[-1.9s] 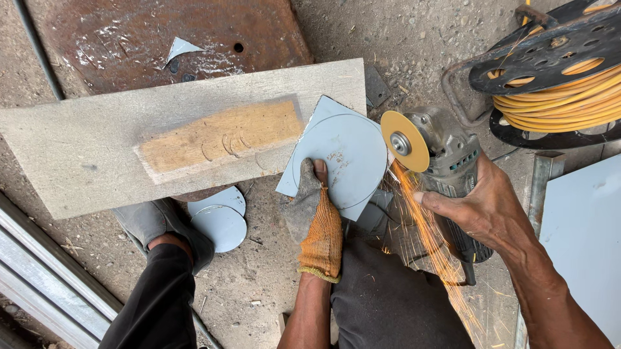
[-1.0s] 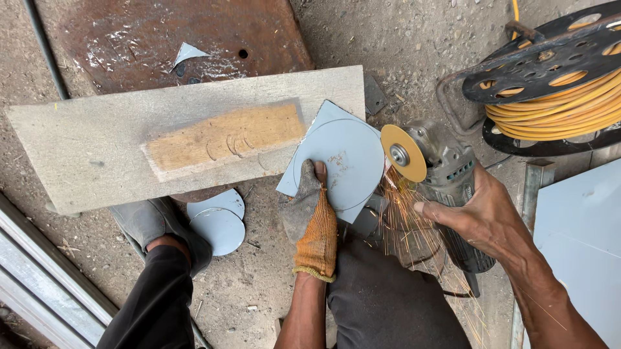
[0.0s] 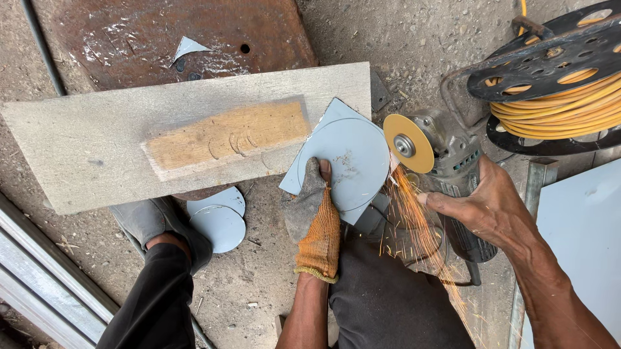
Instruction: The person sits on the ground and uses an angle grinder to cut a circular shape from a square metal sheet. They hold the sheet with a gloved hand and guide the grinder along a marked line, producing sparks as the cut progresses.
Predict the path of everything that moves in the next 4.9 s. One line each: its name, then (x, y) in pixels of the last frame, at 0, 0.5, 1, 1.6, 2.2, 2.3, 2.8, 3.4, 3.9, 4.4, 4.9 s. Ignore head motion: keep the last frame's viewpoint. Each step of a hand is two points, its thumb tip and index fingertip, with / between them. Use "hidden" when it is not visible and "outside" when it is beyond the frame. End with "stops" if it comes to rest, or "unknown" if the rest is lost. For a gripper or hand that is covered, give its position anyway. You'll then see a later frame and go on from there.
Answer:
angle grinder with yellow disc: (450, 180) (452, 181) (455, 188) (454, 179) (449, 176) (450, 177) (448, 175) (450, 174) (454, 174) (581, 216) (473, 182)
left hand: (326, 163)/(323, 166) (324, 163)/(324, 167) (325, 158)/(324, 163) (326, 158)/(327, 167) (325, 160)/(324, 168) (323, 159)/(322, 167) (325, 160)/(326, 170) (326, 159)/(326, 166) (327, 161)/(326, 163) (328, 171)/(326, 173) (326, 177)/(323, 172)
right hand: (425, 202)/(443, 157) (426, 205)/(444, 155) (434, 212)/(455, 168) (428, 202)/(449, 150) (424, 200)/(447, 149) (428, 200)/(442, 153) (429, 199)/(449, 154) (428, 200)/(450, 147) (434, 202)/(454, 153) (521, 220)/(531, 172) (447, 212)/(459, 161)

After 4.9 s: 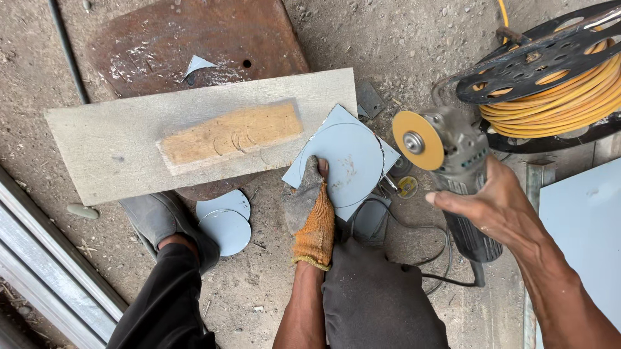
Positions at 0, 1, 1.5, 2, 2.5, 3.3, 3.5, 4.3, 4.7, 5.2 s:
angle grinder with yellow disc: (458, 175) (446, 176) (442, 191) (442, 187) (442, 180) (441, 188) (441, 192) (442, 190) (444, 191) (444, 186)
left hand: (323, 176)/(321, 173) (323, 173)/(316, 162) (325, 168)/(311, 147) (321, 168)/(317, 162) (323, 165)/(315, 152) (323, 168)/(315, 159) (326, 170)/(319, 162) (323, 168)/(319, 161) (323, 167)/(316, 161) (322, 168)/(314, 162)
right hand: (434, 203)/(445, 158) (424, 200)/(437, 149) (418, 216)/(434, 179) (420, 209)/(436, 176) (420, 203)/(436, 160) (417, 211)/(436, 172) (414, 214)/(439, 176) (415, 212)/(440, 175) (417, 214)/(439, 174) (418, 209)/(436, 168)

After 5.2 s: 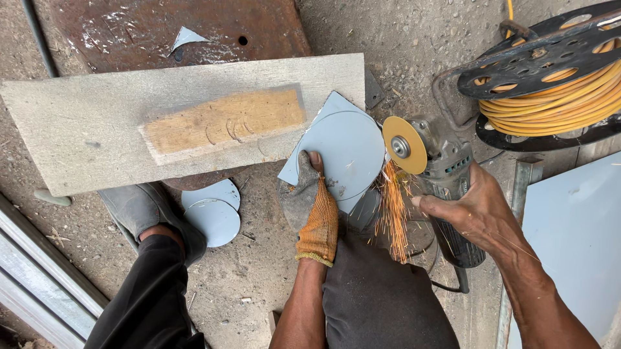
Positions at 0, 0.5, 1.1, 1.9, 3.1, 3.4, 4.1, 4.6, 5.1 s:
angle grinder with yellow disc: (444, 182) (446, 178) (446, 175) (438, 196) (434, 175) (436, 171) (436, 183) stops
pale blue metal sheet marked with a circle: (340, 155) (339, 156) (338, 158) (328, 144) (331, 148) (331, 148) (332, 153) (331, 157) (332, 160)
left hand: (319, 159)/(309, 151) (322, 165)/(309, 155) (320, 167)/(303, 155) (314, 159)/(304, 158) (318, 157)/(323, 164) (320, 157)/(326, 165) (321, 160)/(323, 174) stops
right hand: (418, 206)/(436, 163) (421, 201)/(438, 154) (421, 200)/(440, 151) (414, 218)/(422, 189) (411, 196)/(424, 153) (413, 193)/(427, 148) (415, 206)/(432, 164) (413, 204)/(427, 160) (414, 208)/(431, 165)

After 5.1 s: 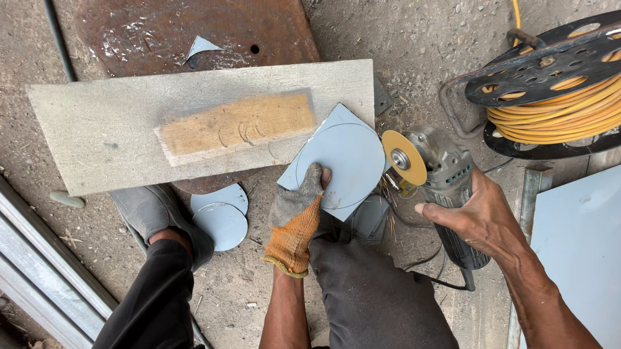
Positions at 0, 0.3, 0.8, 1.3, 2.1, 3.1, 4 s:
left hand: (329, 171)/(326, 176) (330, 173)/(318, 168) (321, 165)/(310, 162) (319, 178)/(305, 171) (320, 172)/(303, 166) (324, 163)/(305, 159) (322, 159)/(309, 161)
right hand: (423, 212)/(439, 170) (429, 215)/(444, 170) (427, 216)/(441, 174) (427, 218)/(440, 176) (425, 220)/(437, 175) (417, 218)/(427, 180) (416, 215)/(430, 181)

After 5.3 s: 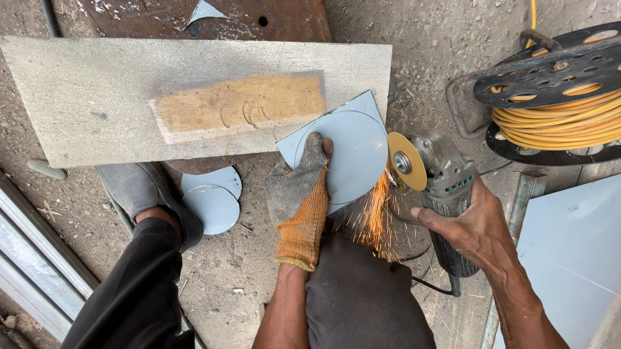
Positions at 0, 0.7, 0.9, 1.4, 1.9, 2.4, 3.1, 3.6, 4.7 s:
pale blue metal sheet marked with a circle: (341, 156) (339, 157) (340, 157) (339, 157) (338, 161) (336, 163) (337, 163) hidden (335, 167)
right hand: (418, 217)/(441, 175) (416, 218)/(439, 175) (414, 218)/(437, 177) (414, 215)/(435, 176) (412, 217)/(432, 181) (409, 219)/(430, 180) (411, 217)/(432, 180) (411, 216)/(431, 181) (409, 219)/(425, 184)

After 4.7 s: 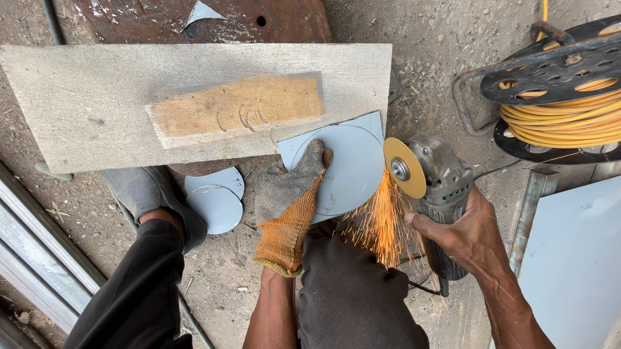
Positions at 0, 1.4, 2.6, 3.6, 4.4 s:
angle grinder with yellow disc: (442, 198) (441, 201) (450, 209) (442, 211) (434, 207)
pale blue metal sheet marked with a circle: (337, 169) (337, 169) (337, 182) (325, 182) (322, 169)
left hand: (327, 157)/(319, 158) (328, 152)/(322, 155) (263, 170)/(292, 169) (301, 167)/(289, 173) (319, 154)/(297, 151)
right hand: (412, 221)/(430, 185) (411, 223)/(428, 188) (423, 229)/(441, 199) (415, 230)/(433, 190) (408, 227)/(425, 183)

